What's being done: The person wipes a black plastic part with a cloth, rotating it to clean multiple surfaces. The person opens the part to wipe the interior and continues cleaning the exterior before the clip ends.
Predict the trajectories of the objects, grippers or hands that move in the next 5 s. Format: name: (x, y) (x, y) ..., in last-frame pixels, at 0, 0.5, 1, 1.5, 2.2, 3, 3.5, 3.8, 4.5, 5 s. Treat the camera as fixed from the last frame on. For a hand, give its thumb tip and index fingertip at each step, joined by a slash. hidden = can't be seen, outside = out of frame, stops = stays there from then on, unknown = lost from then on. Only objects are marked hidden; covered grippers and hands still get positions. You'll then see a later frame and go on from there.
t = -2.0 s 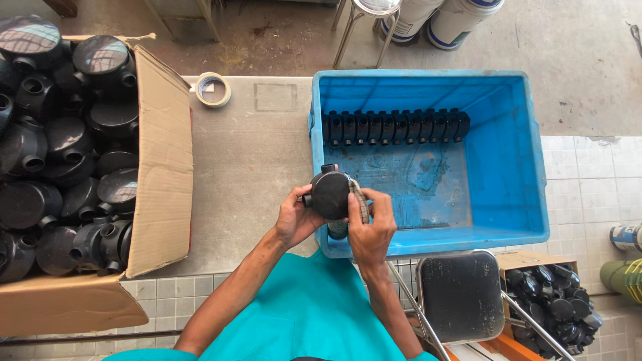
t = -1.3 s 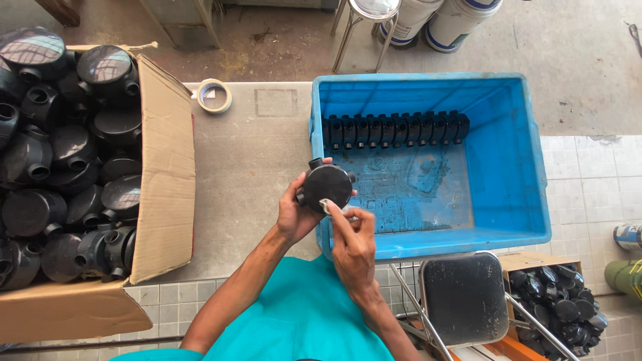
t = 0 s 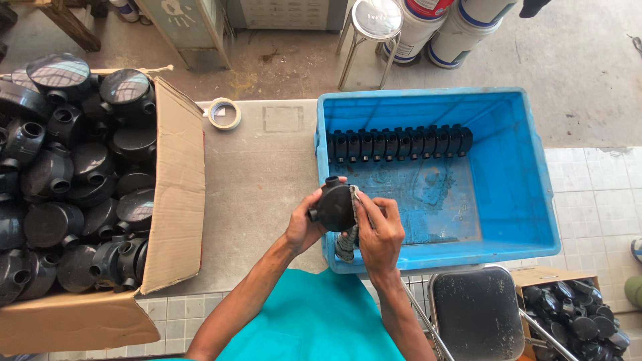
round black plastic junction box: (335, 206) (330, 203) (331, 204) (334, 201) (338, 200) (336, 197) (335, 201) (333, 193) (330, 193) (326, 192)
checkered cloth: (347, 235) (345, 230) (347, 234) (340, 224) (335, 209) (325, 208) (325, 202) (359, 211) (354, 222) (348, 220)
left hand: (318, 195)/(346, 181) (312, 192)/(340, 180) (315, 192)/(340, 180) (315, 190)/(341, 178) (320, 190)/(343, 177) (318, 190)/(339, 174) (316, 193)/(339, 178) (310, 182)/(333, 172) (306, 185)/(331, 168) (300, 184)/(326, 164)
right hand: (360, 206)/(360, 196) (355, 203)/(355, 194) (356, 208)/(354, 197) (348, 218)/(341, 209) (343, 211)/(335, 202) (336, 217)/(328, 209) (336, 211)/(329, 204) (329, 218)/(317, 211) (320, 223)/(318, 215) (322, 226)/(322, 219)

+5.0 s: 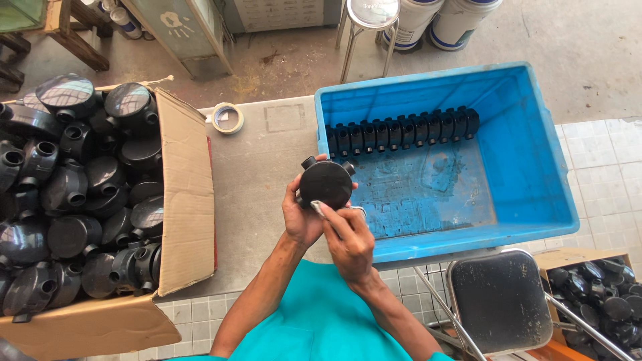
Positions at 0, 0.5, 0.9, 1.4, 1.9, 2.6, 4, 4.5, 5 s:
checkered cloth: (349, 212) (345, 212) (341, 202) (336, 205) (337, 216) (336, 217) (338, 219) (361, 219) (368, 224)
left hand: (300, 179)/(325, 158) (306, 181)/(332, 163) (308, 193)/(331, 167) (308, 195)/(332, 170) (307, 194)/(331, 168) (306, 193)/(330, 168) (297, 175)/(326, 156) (302, 173)/(339, 166) (312, 167)/(348, 179)
right hand: (324, 219)/(322, 212) (321, 216)/(320, 210) (342, 193)/(346, 186) (342, 193)/(342, 183) (346, 193)/(343, 184) (346, 194)/(344, 184) (348, 199)/(346, 190) (357, 196)/(350, 192) (362, 194)/(359, 190)

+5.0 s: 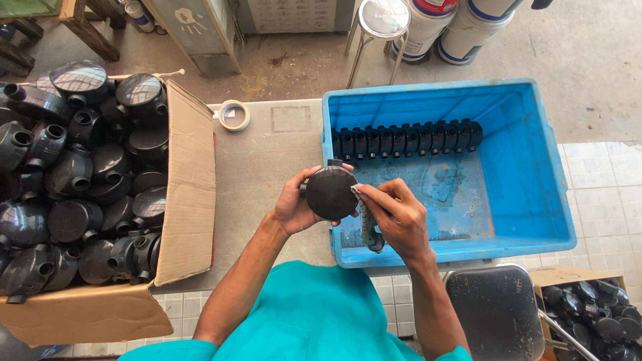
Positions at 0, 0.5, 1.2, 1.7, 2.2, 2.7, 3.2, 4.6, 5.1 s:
round black plastic junction box: (331, 193) (330, 187) (333, 181) (335, 182) (347, 188) (349, 190) (344, 186) (330, 176) (332, 179)
checkered cloth: (369, 226) (360, 228) (357, 227) (350, 228) (349, 208) (350, 211) (343, 224) (337, 216) (335, 220)
left hand: (317, 166)/(352, 180) (313, 161)/(346, 173) (315, 160)/(350, 161) (316, 165)/(348, 159) (331, 172)/(357, 166) (333, 174)/(358, 167) (327, 171)/(353, 163) (304, 168)/(329, 147) (306, 173)/(327, 149)
right hand: (364, 196)/(362, 192) (353, 210)/(349, 204) (354, 206)/(349, 202) (343, 212)/(339, 209) (350, 196)/(346, 191) (347, 195)/(343, 189) (336, 212)/(329, 206) (341, 204)/(340, 200) (339, 209)/(338, 204)

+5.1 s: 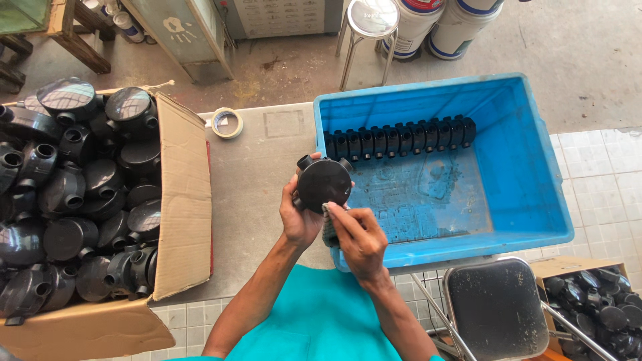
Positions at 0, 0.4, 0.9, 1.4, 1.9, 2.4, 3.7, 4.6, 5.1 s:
round black plastic junction box: (324, 186) (324, 190) (325, 194) (327, 194) (330, 196) (335, 197) (328, 188) (325, 188) (331, 188)
checkered cloth: (329, 227) (341, 223) (339, 222) (344, 214) (346, 213) (341, 218) (329, 223) (338, 212) (321, 221)
left hand: (297, 181)/(318, 155) (297, 185)/(320, 159) (298, 190)/(325, 161) (300, 192)/(327, 166) (304, 194)/(331, 168) (311, 195)/(333, 170) (305, 180)/(333, 158) (301, 181)/(327, 158) (309, 182)/(335, 160)
right hand: (333, 215)/(331, 210) (351, 204)/(351, 199) (345, 204)/(348, 200) (356, 190)/(360, 187) (353, 191)/(355, 185) (338, 195)/(342, 191) (333, 212)/(334, 207) (353, 195)/(355, 191) (325, 209)/(326, 204)

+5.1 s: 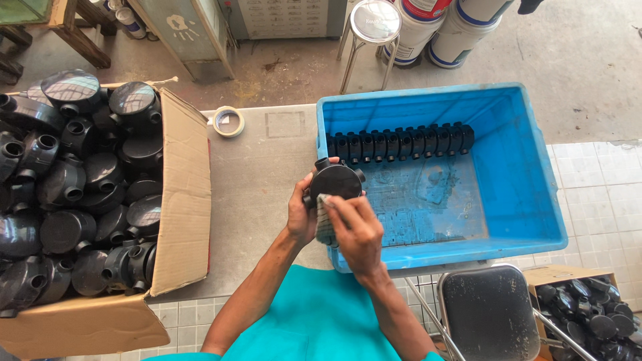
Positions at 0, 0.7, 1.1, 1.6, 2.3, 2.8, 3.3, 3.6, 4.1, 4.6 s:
round black plastic junction box: (335, 189) (329, 186) (332, 190) (333, 195) (325, 183) (324, 177) (324, 176) (320, 174) (325, 174) (327, 173)
checkered cloth: (324, 221) (331, 219) (340, 212) (343, 209) (332, 222) (333, 234) (350, 225) (343, 216) (344, 215) (353, 230)
left hand: (313, 181)/(340, 161) (305, 180)/(332, 155) (305, 182)/(332, 160) (316, 191)/(341, 168) (301, 172)/(329, 154) (296, 165)/(331, 156) (297, 166)/(330, 157) (293, 167)/(323, 150) (296, 168)/(325, 147) (302, 168)/(326, 146)
right hand: (328, 209)/(330, 204) (343, 207)/(347, 203) (353, 197)/(357, 194) (356, 187)/(362, 184) (343, 206)/(347, 203) (351, 209)/(348, 207) (368, 208)/(369, 197) (355, 218)/(364, 194) (346, 210)/(346, 200) (361, 212)/(370, 203)

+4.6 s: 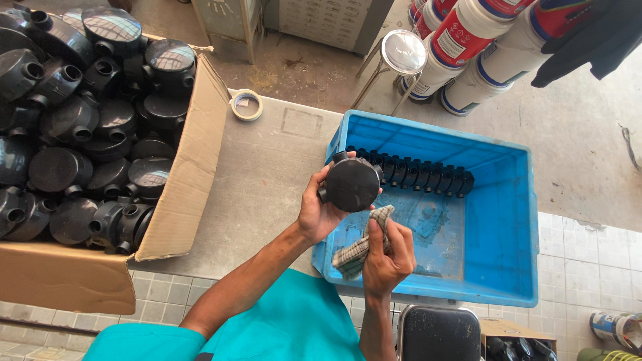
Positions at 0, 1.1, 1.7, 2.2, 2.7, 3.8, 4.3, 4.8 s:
round black plastic junction box: (352, 183) (349, 182) (354, 187) (353, 188) (355, 192) stops
checkered cloth: (361, 244) (333, 252) (336, 254) (337, 247) (350, 236) (356, 236) (336, 243) (340, 236)
left hand: (330, 172)/(356, 158) (327, 171)/(345, 154) (331, 179)/(354, 164) (332, 179)/(356, 166) (335, 185)/(357, 166) (331, 187)/(356, 171) (330, 183)/(356, 170) (333, 181)/(355, 168)
right hand: (373, 229)/(384, 223) (343, 230)/(341, 214) (348, 231)/(349, 211) (351, 227)/(353, 202) (362, 219)/(369, 202) (372, 213)/(376, 193) (331, 233)/(324, 214) (343, 220)/(340, 199)

